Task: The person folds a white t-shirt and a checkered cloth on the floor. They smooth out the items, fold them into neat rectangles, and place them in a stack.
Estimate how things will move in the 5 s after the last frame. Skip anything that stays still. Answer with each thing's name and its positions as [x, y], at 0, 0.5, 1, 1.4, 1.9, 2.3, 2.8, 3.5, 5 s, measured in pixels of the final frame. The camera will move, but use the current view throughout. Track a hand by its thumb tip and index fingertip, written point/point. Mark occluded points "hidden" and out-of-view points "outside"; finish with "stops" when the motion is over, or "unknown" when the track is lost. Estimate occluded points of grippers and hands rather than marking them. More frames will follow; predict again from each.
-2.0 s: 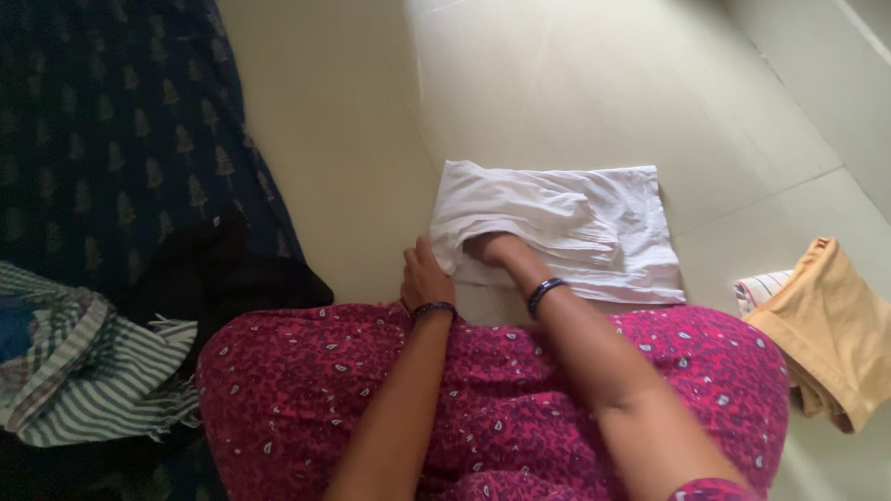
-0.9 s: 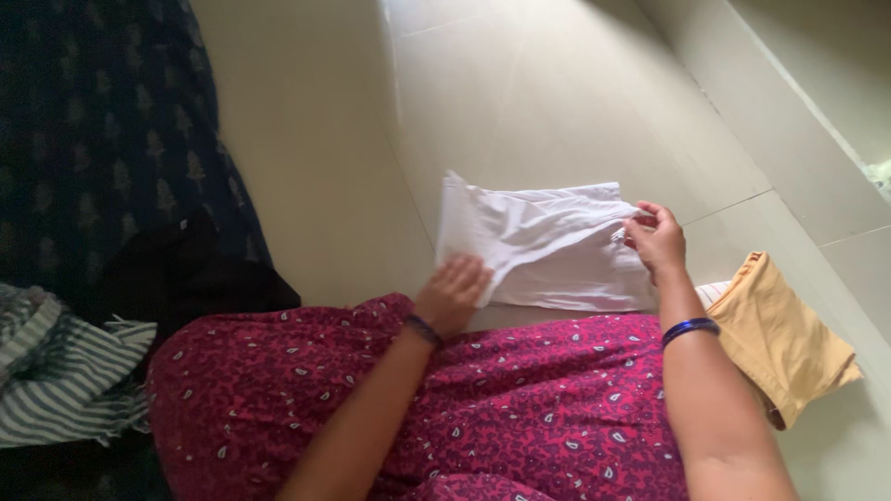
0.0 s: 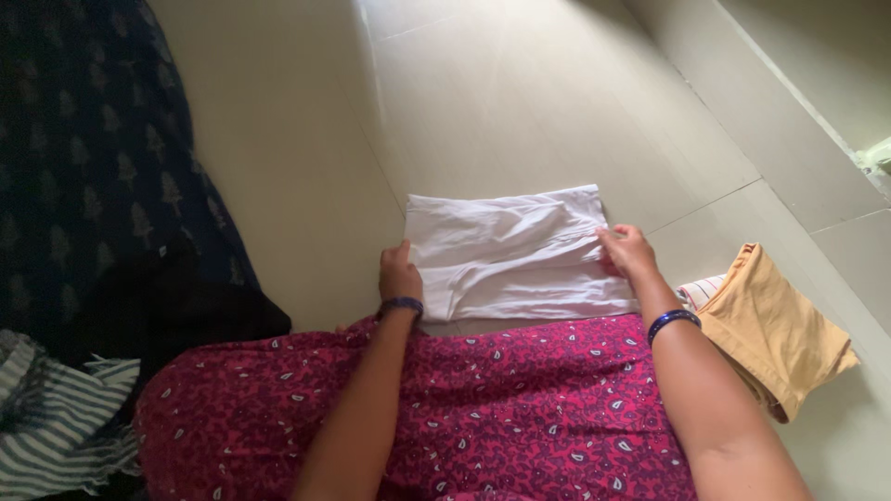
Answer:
white t-shirt: [512, 257] [521, 250] [510, 261] [522, 238] [520, 234] [506, 233] [448, 188] [437, 193] [461, 210]
left hand: [412, 258]/[406, 237] [459, 276]/[434, 238] [433, 215]/[428, 211] [425, 207]/[423, 198] [441, 244]/[427, 205] [462, 246]/[418, 198] [422, 235]/[365, 227] [425, 267]/[421, 241] [436, 265]/[428, 233]
right hand: [596, 235]/[617, 228] [606, 229]/[615, 209] [567, 202]/[576, 200] [556, 174]/[574, 167] [422, 246]/[432, 206] [513, 193]/[533, 166] [461, 225]/[465, 197] [453, 288]/[431, 267] [454, 300]/[439, 292]

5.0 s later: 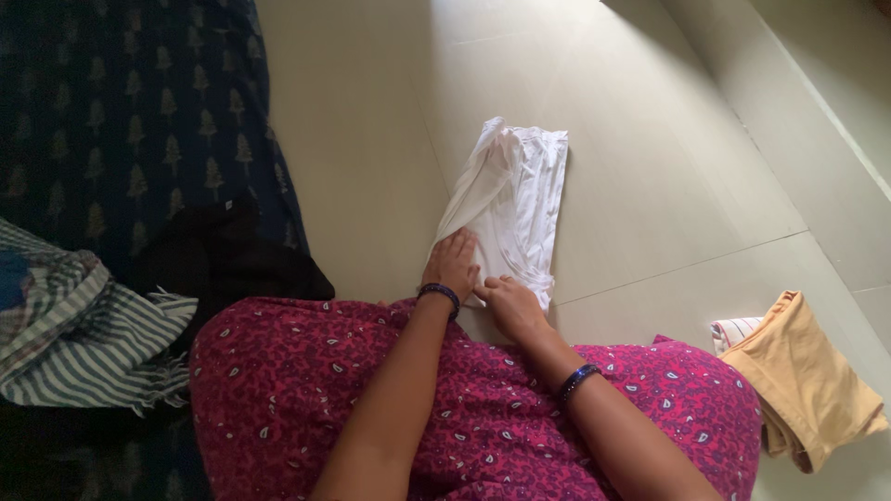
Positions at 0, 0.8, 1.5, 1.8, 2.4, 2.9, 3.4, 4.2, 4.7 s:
white t-shirt: [510, 216] [520, 240] [532, 252] [544, 258] [528, 251] stops
left hand: [476, 266]/[472, 235] [480, 259]/[471, 223] [474, 267]/[482, 234] [485, 305]/[490, 246] [482, 306]/[471, 235] [473, 278]/[465, 238] [466, 229]/[455, 237] [463, 224]/[461, 234] [469, 233]/[465, 236]
right hand: [491, 301]/[477, 291] [523, 332]/[499, 328] [568, 313]/[554, 320] [585, 261]/[568, 262] [532, 191]/[525, 199] [516, 192]/[515, 185] [498, 257]/[506, 215] [558, 220]/[578, 211] [554, 214]/[580, 201]

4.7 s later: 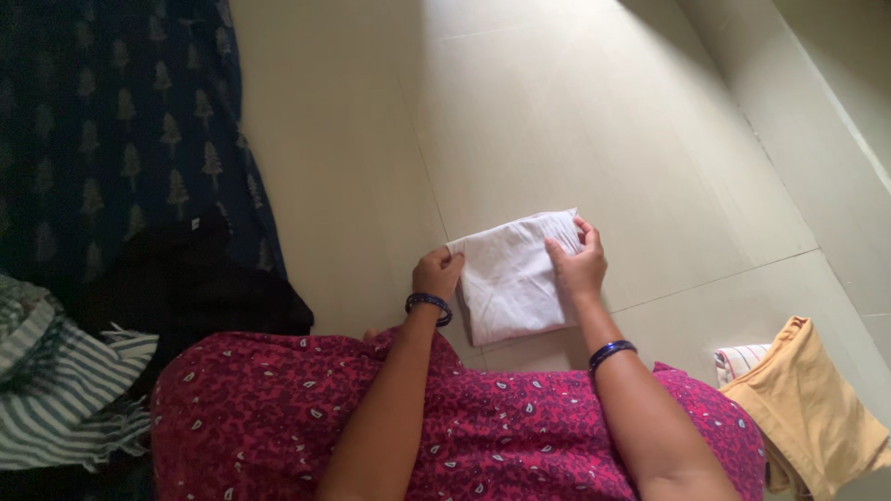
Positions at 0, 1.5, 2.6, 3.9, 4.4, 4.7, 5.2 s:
white t-shirt: [518, 277] [517, 276] [496, 304] stops
left hand: [461, 254]/[457, 256] [513, 310]/[465, 239] [467, 351]/[440, 260] [460, 362]/[438, 262] stops
right hand: [552, 237]/[579, 224] [539, 247]/[560, 215] [531, 292]/[556, 257] [512, 287]/[544, 263] [536, 274]/[563, 245] [531, 276]/[561, 244] [525, 313]/[563, 250]

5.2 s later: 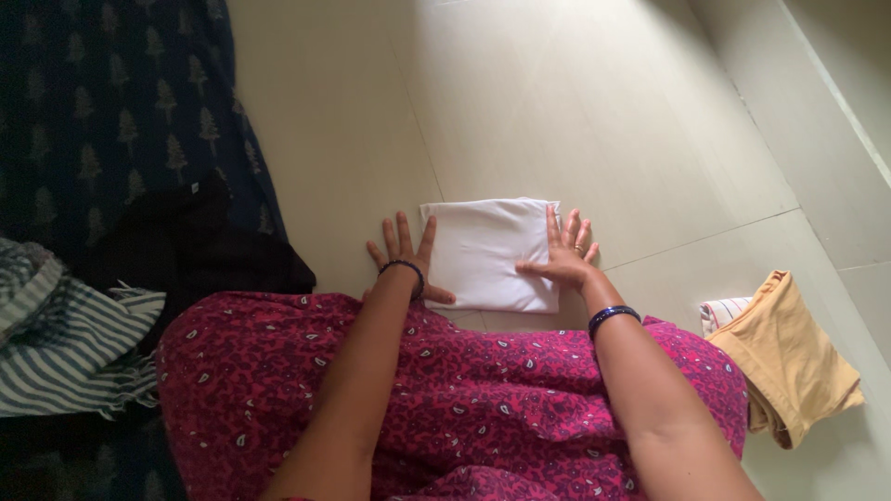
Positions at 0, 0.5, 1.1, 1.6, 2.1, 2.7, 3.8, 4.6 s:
right hand: [518, 268]/[554, 209] [523, 261]/[553, 207] [521, 254]/[553, 208] [513, 272]/[554, 209] [518, 255]/[552, 211] [477, 239]/[501, 198] [493, 228]/[520, 195] [475, 248]/[478, 213]

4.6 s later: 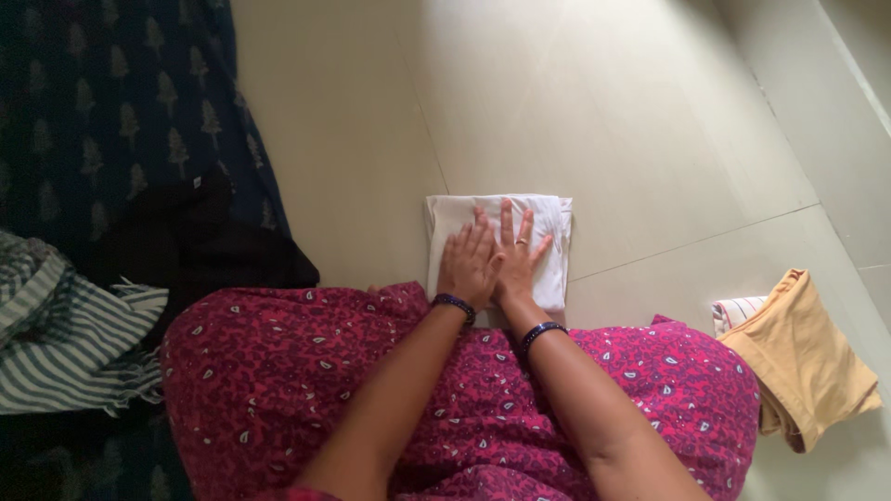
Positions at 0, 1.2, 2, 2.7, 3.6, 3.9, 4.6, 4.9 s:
white t-shirt: [498, 253] [498, 248] [490, 256] [584, 224] [545, 251] [524, 241] [495, 242] [499, 242]
left hand: [503, 257]/[490, 223] [463, 228]/[444, 194] [462, 257]/[438, 219] [474, 245]/[456, 220] [531, 305]/[539, 297] [501, 265]/[504, 247] [470, 241]/[468, 210] [466, 250]/[463, 212]
right hand: [478, 245]/[480, 209] [533, 218]/[555, 197] [529, 255]/[540, 250] [536, 235]/[544, 204] [564, 249]/[559, 234] [532, 251]/[526, 238] [484, 243]/[485, 215] [459, 249]/[461, 213]

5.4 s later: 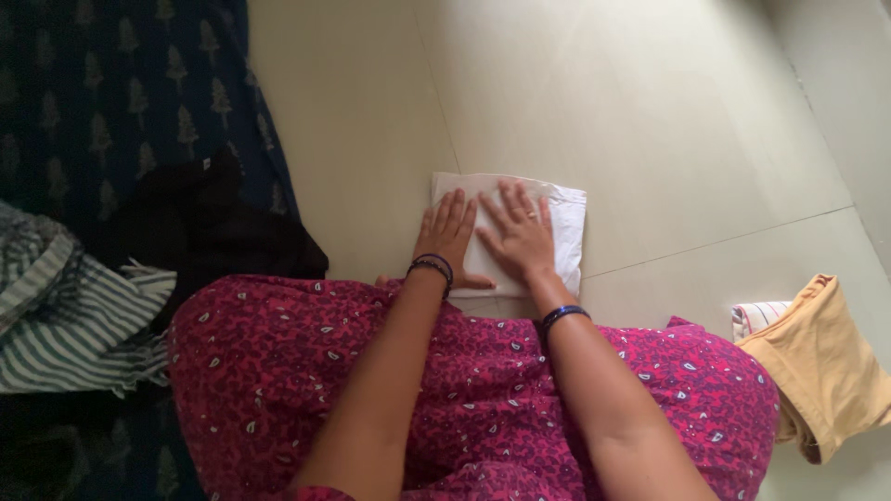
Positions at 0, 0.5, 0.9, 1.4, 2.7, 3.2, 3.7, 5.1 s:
white t-shirt: [505, 237] [505, 242] [510, 242] [512, 243] [509, 240] [506, 242] [508, 245] [735, 293]
left hand: [490, 285]/[469, 199] [488, 295]/[464, 200] [470, 305]/[469, 205] [461, 302]/[454, 200] [463, 303]/[450, 199] [463, 301]/[451, 201] [474, 276]/[444, 201] [480, 285]/[480, 256]
right hand: [482, 229]/[488, 193] [530, 220]/[560, 192] [556, 213]/[588, 190] [559, 216]/[591, 191] [532, 226]/[564, 193] [531, 228]/[561, 196] [572, 236]/[594, 223] [780, 303]/[759, 261]

